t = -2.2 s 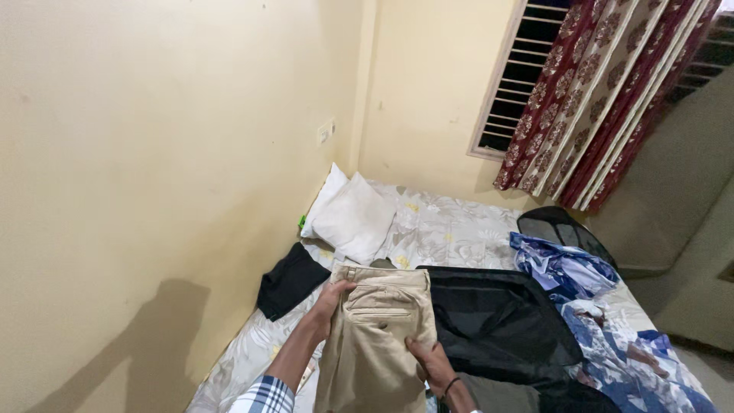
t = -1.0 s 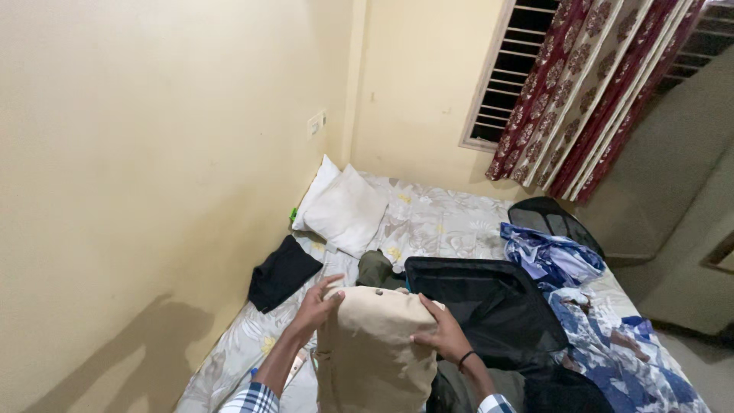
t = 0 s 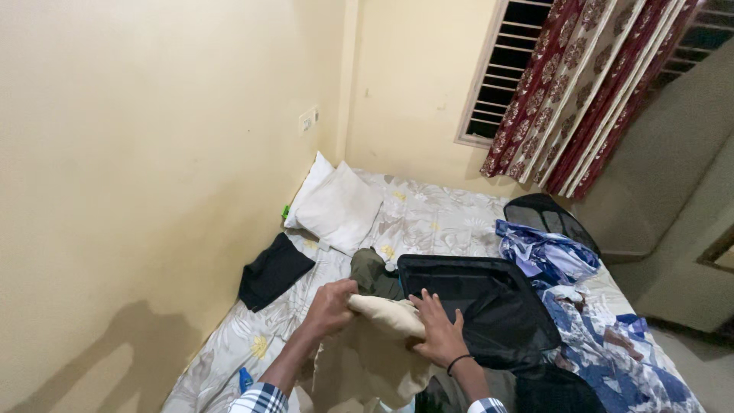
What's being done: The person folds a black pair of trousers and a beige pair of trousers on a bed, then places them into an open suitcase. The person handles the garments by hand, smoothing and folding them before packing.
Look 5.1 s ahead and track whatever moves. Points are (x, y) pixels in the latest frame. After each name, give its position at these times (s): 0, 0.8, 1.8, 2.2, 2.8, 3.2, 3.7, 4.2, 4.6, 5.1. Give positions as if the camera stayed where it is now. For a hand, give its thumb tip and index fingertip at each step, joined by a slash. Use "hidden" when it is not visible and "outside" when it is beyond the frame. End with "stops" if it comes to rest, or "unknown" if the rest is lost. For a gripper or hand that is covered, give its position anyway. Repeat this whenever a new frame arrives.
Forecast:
beige trousers: (378, 340) (393, 323) (423, 312) (422, 308) (398, 308) (392, 302) (390, 312) (402, 319) (402, 319) (409, 321)
left hand: (353, 307)/(355, 297) (368, 300)/(363, 281) (390, 284)/(384, 280) (404, 271)/(386, 260) (381, 285)/(389, 284) (393, 287)/(389, 262) (403, 287)/(417, 297) (381, 303)/(375, 289) (376, 296)/(396, 308) (389, 300)/(396, 304)
right hand: (414, 346)/(411, 303) (424, 320)/(416, 310) (455, 307)/(424, 314) (451, 306)/(414, 314) (424, 305)/(417, 304) (408, 304)/(425, 288) (398, 315)/(406, 301) (406, 320)/(410, 312) (421, 315)/(402, 315) (437, 314)/(410, 312)

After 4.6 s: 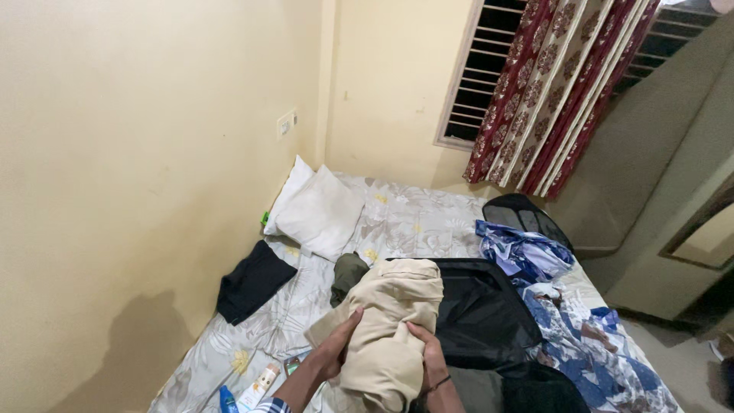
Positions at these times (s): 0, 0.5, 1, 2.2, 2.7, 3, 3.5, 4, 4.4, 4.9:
beige trousers: (390, 330) (397, 333) (362, 323) (377, 325) (381, 328) (385, 331) (381, 328) (368, 312) (369, 311) (378, 316)
left hand: (363, 309)/(384, 319) (376, 312)/(384, 315) (365, 313)/(356, 302) (367, 303)/(347, 282) (361, 309)/(362, 303) (361, 313)/(372, 311) (357, 306)/(373, 314) (339, 300)/(350, 301) (340, 303)/(354, 306) (350, 310)/(350, 314)
right hand: (409, 326)/(389, 327) (424, 324)/(398, 323) (403, 324)/(409, 319) (397, 328)/(398, 318) (407, 330)/(403, 316) (416, 325)/(402, 318) (416, 308)/(394, 313) (409, 325)/(409, 314) (406, 334)/(409, 310) (416, 343)/(420, 315)

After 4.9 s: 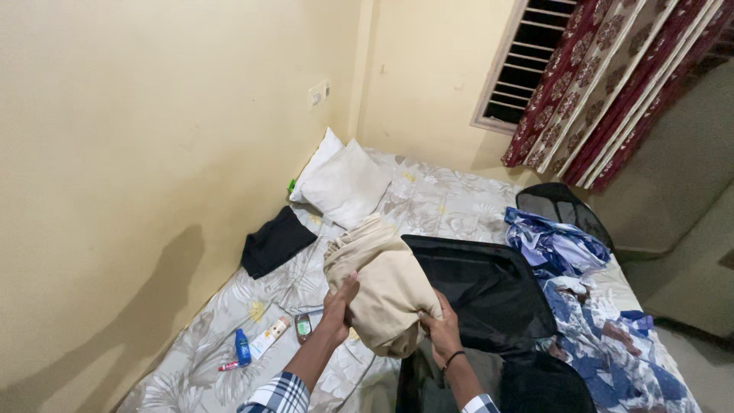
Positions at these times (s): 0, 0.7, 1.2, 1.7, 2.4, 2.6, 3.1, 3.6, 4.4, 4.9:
beige trousers: (381, 285) (378, 276) (371, 250) (360, 249) (330, 252) (330, 255) (340, 262) (328, 273) (339, 280) (341, 271)
left hand: (353, 274)/(354, 279) (343, 272)/(340, 270) (334, 252)/(333, 250) (325, 248)/(329, 241) (283, 250)/(309, 245) (283, 253)/(309, 248) (285, 256)/(303, 263) (288, 249)/(291, 253) (287, 237)/(294, 237) (309, 239)/(316, 232)
right hand: (416, 314)/(423, 288) (433, 299)/(446, 287) (388, 291)/(408, 278) (385, 280)/(390, 276) (359, 277)/(359, 271) (357, 280)/(349, 273) (365, 276)/(360, 271) (356, 285)/(361, 272) (384, 287)/(373, 281) (386, 262)/(384, 260)

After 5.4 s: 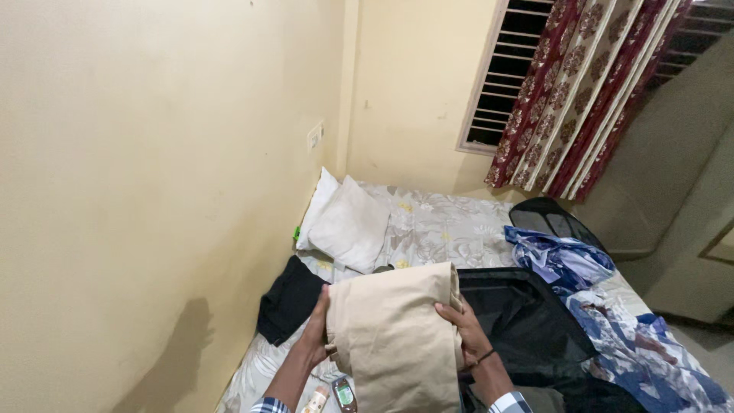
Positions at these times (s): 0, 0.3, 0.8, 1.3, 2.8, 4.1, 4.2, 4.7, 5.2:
beige trousers: (396, 330) (408, 314) (401, 308) (384, 301) (416, 352) (555, 393) (567, 395) outside (571, 392)
left hand: (325, 295)/(346, 302) (323, 330)/(331, 353) (364, 304)/(387, 309) (352, 304)/(354, 304) (398, 322)/(390, 296) (517, 402)/(514, 379) (529, 411)/(522, 383) (541, 389)/(529, 373) (525, 374)/(513, 359)
right hand: (435, 306)/(430, 287) (441, 299)/(444, 282) (430, 323)/(431, 306) (431, 329)/(433, 313) (447, 317)/(440, 317) outside/(583, 411) outside/(602, 409) outside outside

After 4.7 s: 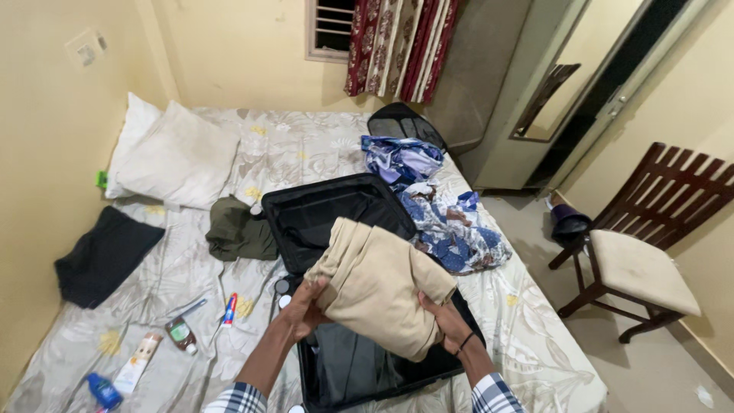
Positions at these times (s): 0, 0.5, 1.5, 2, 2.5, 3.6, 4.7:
beige trousers: (380, 287) (375, 274) (388, 290) (379, 294) (358, 283) (361, 293) (352, 285)
left hand: (325, 278)/(333, 267) (329, 269)/(329, 258) (345, 297)/(343, 289) (342, 307)/(337, 305) (321, 300)/(317, 299) (359, 325)/(357, 288) (348, 309)/(355, 287)
right hand: (421, 294)/(418, 285) (420, 283)/(426, 283) (424, 298)/(428, 283) (414, 292)/(413, 280) (390, 278)/(391, 266) (381, 306)/(371, 276) (381, 300)/(366, 286)

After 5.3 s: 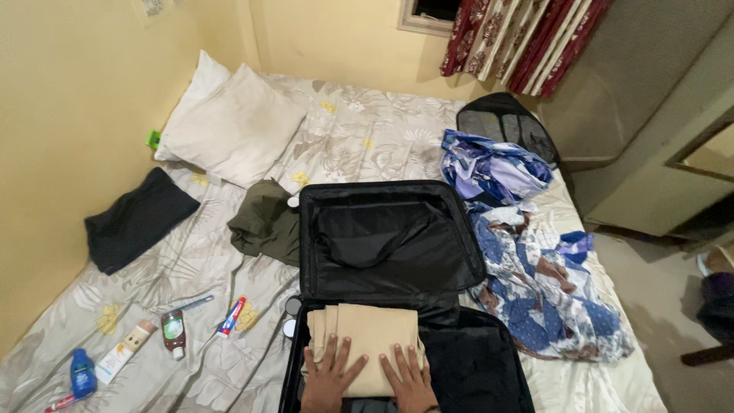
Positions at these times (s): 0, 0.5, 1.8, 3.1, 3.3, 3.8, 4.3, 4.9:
left hand: (347, 383)/(364, 355) (348, 386)/(365, 361) (331, 403)/(352, 371) (338, 386)/(361, 344) (335, 375)/(360, 343) (331, 373)/(362, 344) (328, 376)/(361, 344) (335, 377)/(353, 324)
right hand: (390, 391)/(384, 357) (394, 395)/(379, 369) (403, 396)/(382, 368) (382, 387)/(381, 343) (393, 384)/(378, 339) (397, 365)/(377, 338) (396, 372)/(376, 340) (400, 378)/(393, 320)

